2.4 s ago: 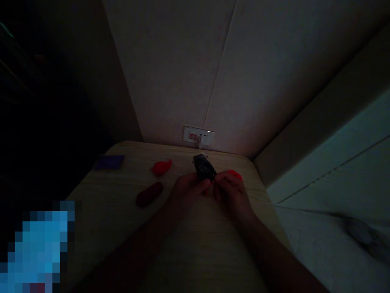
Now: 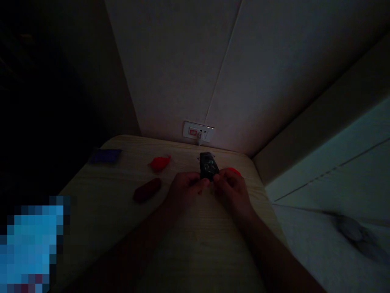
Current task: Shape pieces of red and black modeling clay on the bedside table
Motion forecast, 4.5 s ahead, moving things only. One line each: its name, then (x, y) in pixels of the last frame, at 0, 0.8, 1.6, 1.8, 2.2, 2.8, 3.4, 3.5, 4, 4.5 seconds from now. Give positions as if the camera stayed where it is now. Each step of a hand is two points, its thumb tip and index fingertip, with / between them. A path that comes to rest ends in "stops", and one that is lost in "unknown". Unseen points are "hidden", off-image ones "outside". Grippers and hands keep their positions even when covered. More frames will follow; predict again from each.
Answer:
black clay packet in clear wrapper: (208, 166) (196, 175) (201, 182) (200, 183) (198, 187) (200, 190) (200, 188) (199, 187) (199, 188) (201, 191)
left hand: (210, 179)/(205, 190) (208, 171)/(208, 171) (207, 184)/(206, 181) (207, 185)/(202, 182) (201, 190)/(200, 187) (202, 189)/(201, 190) (203, 190)/(201, 191) (202, 189)/(199, 192) (205, 192)/(201, 186) (203, 194)/(204, 185)
right hand: (215, 175)/(216, 184) (204, 188)/(211, 199) (213, 191)/(210, 183) (211, 190)/(208, 184) (208, 195)/(203, 189) (201, 196)/(199, 190) (206, 186)/(202, 190) (204, 191)/(199, 187) (198, 202)/(194, 186) (197, 207)/(192, 198)

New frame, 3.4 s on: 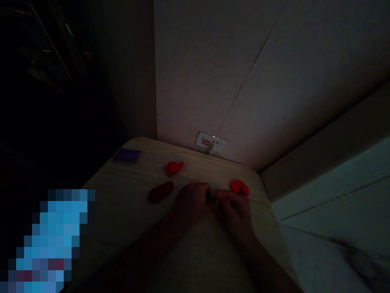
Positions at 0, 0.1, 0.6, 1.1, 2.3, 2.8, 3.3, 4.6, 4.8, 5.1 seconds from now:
black clay packet in clear wrapper: (209, 196) (209, 194) (208, 195) (210, 198) (213, 205) (211, 200) (209, 192) (212, 187) (211, 185) (205, 178)
piece of black modeling clay: hidden hidden hidden hidden hidden (227, 201) (238, 189) (268, 154) (288, 145) (233, 172)
left hand: (211, 198)/(209, 198) (210, 197)/(208, 200) (213, 201)/(210, 194) (211, 202)/(213, 193) (211, 202)/(215, 198) (210, 201)/(213, 194) (209, 196)/(211, 190) (222, 192)/(221, 185) (221, 189)/(220, 182) (214, 180)/(212, 171)
right hand: (217, 195)/(212, 198) (214, 199)/(209, 194) (207, 208)/(204, 192) (206, 214)/(202, 204) (221, 219)/(213, 217) (216, 207)/(215, 204) (231, 190)/(230, 191) (271, 164)/(267, 144) (294, 150)/(278, 137) (239, 174)/(230, 169)

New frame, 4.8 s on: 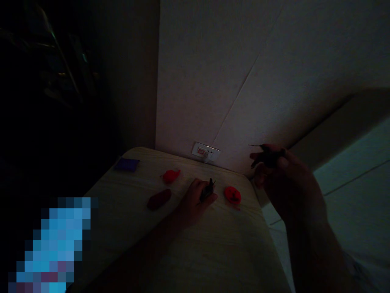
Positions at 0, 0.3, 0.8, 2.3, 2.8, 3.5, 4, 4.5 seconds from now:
black clay packet in clear wrapper: (207, 191) (201, 185) (201, 196) (204, 206) stops
piece of black modeling clay: (267, 157) (226, 180) (219, 192) (215, 190) (217, 190) stops
left hand: (216, 195)/(215, 188) (209, 187)/(207, 178) (203, 189)/(205, 183) (213, 185)/(212, 179) (215, 194)/(216, 186) stops
right hand: (271, 161)/(260, 150) (232, 181)/(224, 176) (224, 190)/(215, 189) (214, 197)/(216, 185) (218, 196)/(219, 186) (214, 200)/(218, 185) (215, 202)/(220, 184) (219, 195)/(218, 189)

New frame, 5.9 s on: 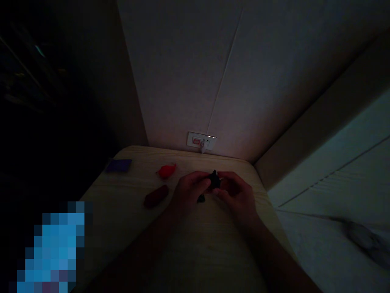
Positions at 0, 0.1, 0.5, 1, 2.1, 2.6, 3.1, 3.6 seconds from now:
right hand: (214, 191)/(219, 173) (213, 194)/(220, 169) (213, 193)/(216, 179) (214, 192)/(216, 181) (213, 189)/(217, 170) (214, 189)/(217, 181) (217, 185)/(217, 178) (215, 189)/(218, 176)

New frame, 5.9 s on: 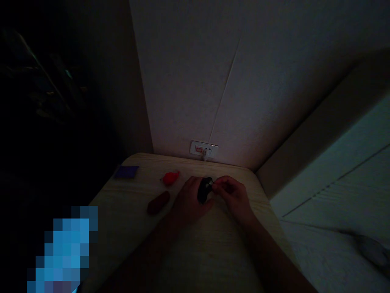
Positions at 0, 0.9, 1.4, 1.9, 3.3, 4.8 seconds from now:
black clay packet in clear wrapper: (205, 190) (200, 193) (203, 198) (202, 196) stops
left hand: (207, 195)/(206, 180) (205, 194)/(202, 196) stops
right hand: (212, 186)/(215, 185) (212, 202)/(205, 188) (210, 203)/(206, 193) (210, 205)/(204, 190) (206, 203)/(203, 195) (205, 198)/(202, 194)

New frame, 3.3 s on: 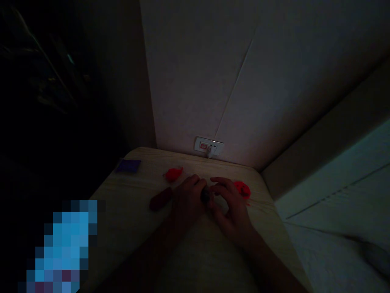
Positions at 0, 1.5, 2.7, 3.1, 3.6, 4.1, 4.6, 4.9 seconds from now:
left hand: (205, 192)/(205, 193) (206, 195)/(208, 194) (214, 196)/(208, 190) (223, 197)/(217, 190) (224, 197)/(216, 191) (221, 195)/(214, 191) (218, 195)/(211, 188) (218, 199)/(213, 191)
right hand: (210, 202)/(208, 193) (209, 196)/(206, 192) (215, 192)/(211, 192) (218, 189)/(214, 184) (218, 189)/(216, 189) (218, 192)/(218, 194) (216, 194)/(215, 190) (214, 197)/(212, 193)

